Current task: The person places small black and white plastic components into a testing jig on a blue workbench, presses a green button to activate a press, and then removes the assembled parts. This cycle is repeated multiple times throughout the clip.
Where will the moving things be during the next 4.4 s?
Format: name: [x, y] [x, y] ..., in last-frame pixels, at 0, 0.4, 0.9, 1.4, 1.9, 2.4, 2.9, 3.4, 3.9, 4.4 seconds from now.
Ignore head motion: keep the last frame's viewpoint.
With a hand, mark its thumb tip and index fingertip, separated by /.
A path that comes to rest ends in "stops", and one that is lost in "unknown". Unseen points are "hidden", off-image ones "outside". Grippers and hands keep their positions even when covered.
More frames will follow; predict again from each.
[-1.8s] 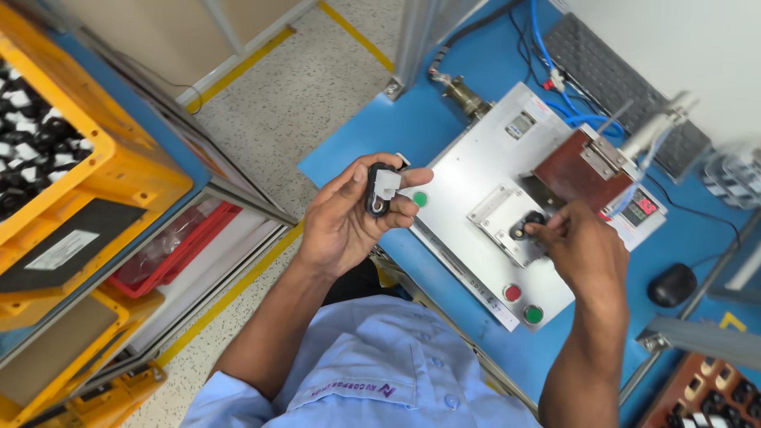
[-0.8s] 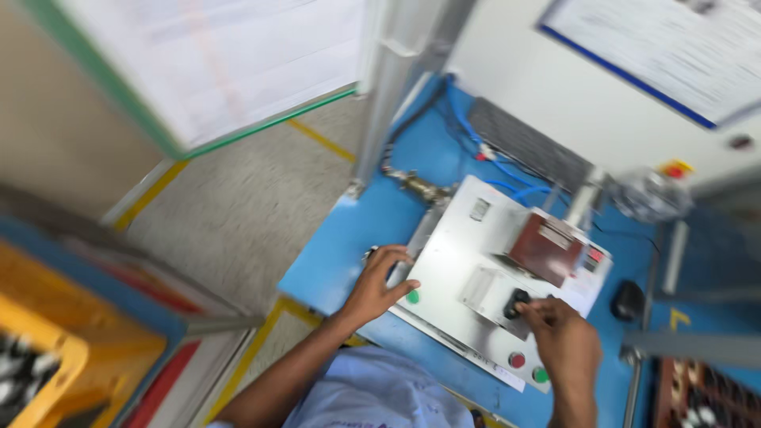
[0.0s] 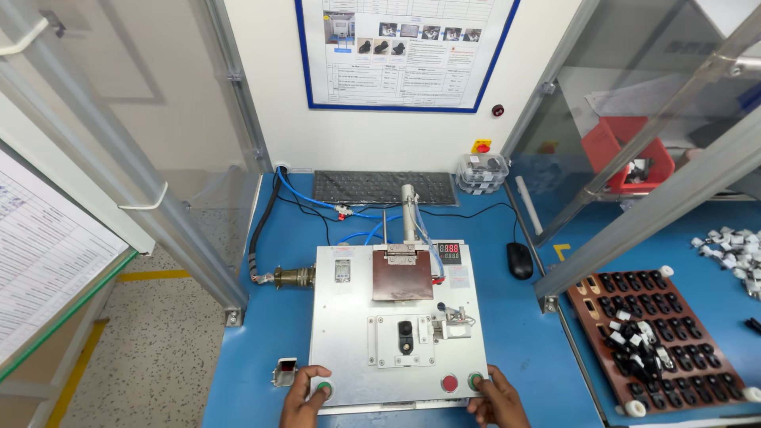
black and white plastic component: [405, 338] [405, 338] [405, 338] [405, 338] [405, 338] [405, 338] [405, 338] [405, 338] [405, 338] [325, 337]
black and white plastic component: hidden hidden hidden hidden hidden hidden hidden [618, 329] [539, 312] [420, 344]
left hand: [328, 386]/[330, 373] [328, 391]/[327, 370] [415, 350]/[411, 343] [411, 338]/[392, 312] [418, 332]/[402, 320] [348, 380]/[321, 353] [332, 395]/[318, 367] [337, 393]/[325, 366] [405, 355]/[389, 330] [339, 351]/[321, 333]
right hand: [478, 376]/[474, 372] [470, 380]/[463, 363] [463, 393]/[461, 365] [466, 391]/[467, 369] [469, 390]/[472, 371] [488, 382]/[478, 364] [492, 383]/[481, 373] [626, 332]/[618, 314] [547, 316]/[542, 299] [423, 345]/[425, 320]

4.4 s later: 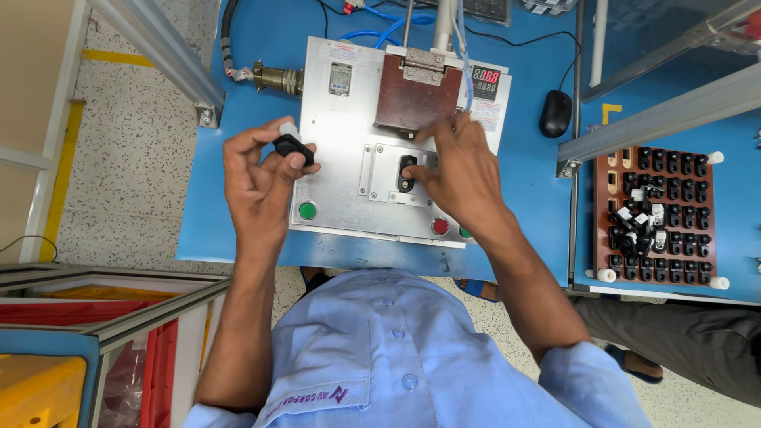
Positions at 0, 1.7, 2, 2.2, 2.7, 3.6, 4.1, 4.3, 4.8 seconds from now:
right hand: [408, 174]/[417, 145] [501, 202]/[507, 182] [475, 234]/[491, 212] [469, 226]/[462, 224] [472, 228]/[463, 226] [447, 223]/[463, 204] [445, 226]/[461, 206] stops

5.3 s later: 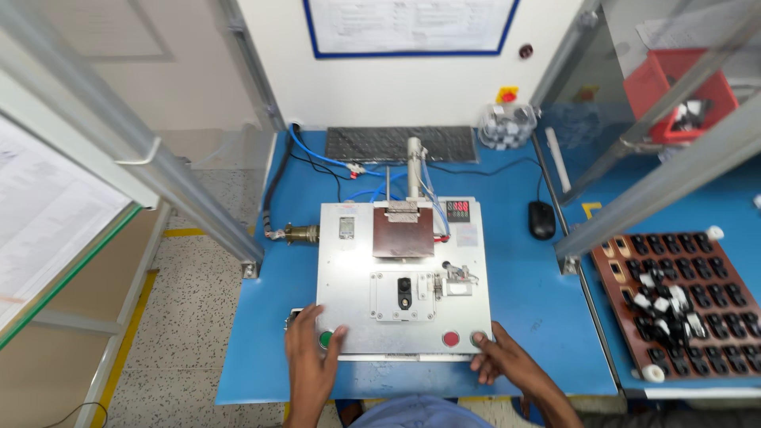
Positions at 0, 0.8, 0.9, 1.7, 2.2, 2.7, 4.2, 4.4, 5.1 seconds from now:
black and white plastic component: [404, 294] [404, 294] [404, 294] [404, 294] [311, 299] [344, 339] hidden hidden hidden
black and white plastic component: hidden hidden hidden [540, 275] [401, 303] [404, 300] [398, 298] stops
left hand: [345, 329]/[324, 308] [323, 343]/[312, 317] [322, 341]/[311, 317] [382, 312]/[368, 289] [313, 313]/[296, 295] [330, 355]/[324, 342] unknown
right hand: [474, 330]/[474, 330] [494, 341]/[486, 333] [547, 329]/[549, 314] [545, 285]/[539, 262] [397, 308]/[395, 291] [400, 303]/[413, 295] [467, 337]/[471, 326] [469, 341]/[465, 336] [472, 341]/[467, 335]

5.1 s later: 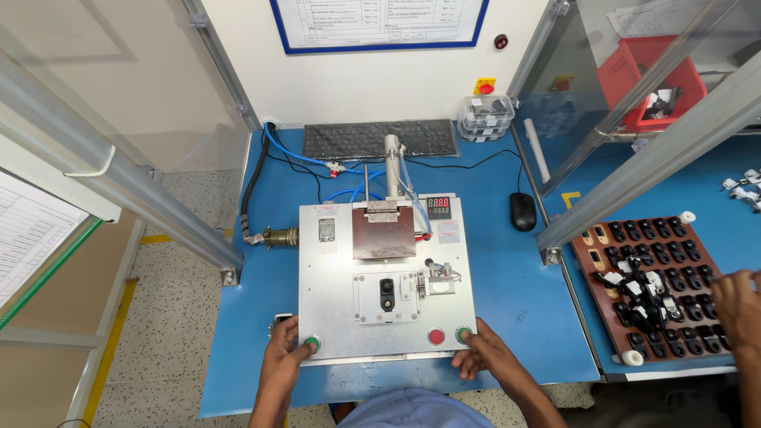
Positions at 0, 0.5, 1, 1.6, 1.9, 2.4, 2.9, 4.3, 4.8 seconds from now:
black and white plastic component: [386, 295] [386, 295] [386, 295] [386, 295] [386, 295] [386, 295] [386, 295] [352, 280] [298, 329]
black and white plastic component: hidden hidden hidden hidden hidden hidden hidden [413, 281] [401, 294]
left hand: [313, 346]/[300, 322] [376, 317]/[356, 280] [389, 289]/[375, 268] [386, 282]/[374, 265] [386, 279]/[377, 267] [320, 336]/[294, 316] [319, 341]/[307, 319] [348, 293]/[337, 277] [290, 326]/[284, 317]
right hand: [464, 330]/[458, 324] [454, 334]/[458, 327] [452, 339]/[460, 322] [450, 335]/[456, 322] [451, 332]/[458, 318] [466, 319]/[459, 310] [471, 327]/[462, 322] [412, 293]/[405, 272] [386, 293]/[384, 277]

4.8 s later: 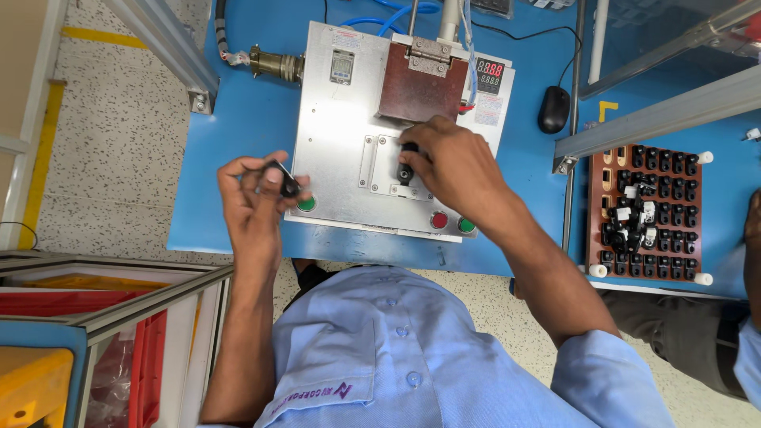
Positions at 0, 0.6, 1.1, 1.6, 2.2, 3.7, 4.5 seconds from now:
black and white plastic component: [283, 180] hidden hidden hidden [316, 207] hidden hidden
black and white plastic component: [407, 164] [427, 156] [404, 168] stops
left hand: [280, 175]/[270, 162] [425, 247]/[434, 219] [333, 256]/[341, 222] [297, 251]/[300, 206] [320, 231]/[296, 215] [119, 218]/[90, 197] [301, 213]/[289, 180]
right hand: [406, 158]/[406, 137] [430, 156]/[419, 134] [410, 165]/[418, 133] [406, 170]/[425, 154] [410, 168]/[426, 153] [483, 226]/[493, 209] [469, 219]/[459, 216]

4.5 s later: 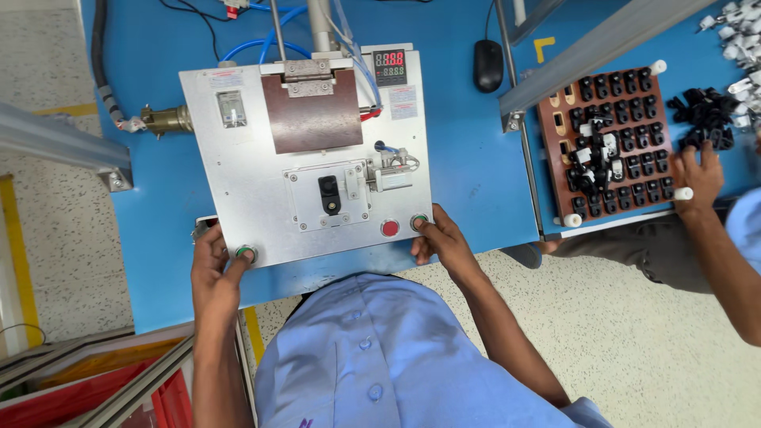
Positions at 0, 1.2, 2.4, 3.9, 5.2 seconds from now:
black and white plastic component: [329, 195] [329, 195] [329, 195] [329, 195] [293, 242]
black and white plastic component: hidden [599, 142] [447, 207] [497, 202] [332, 189]
left hand: [245, 259]/[226, 228] [331, 183]/[315, 153] [313, 181]/[311, 176] [257, 223]/[234, 199] [283, 270]/[268, 255]
right hand: [419, 219]/[413, 216] [582, 150]/[601, 138] [445, 199]/[437, 190] [495, 200]/[500, 178] [336, 188]/[354, 179]

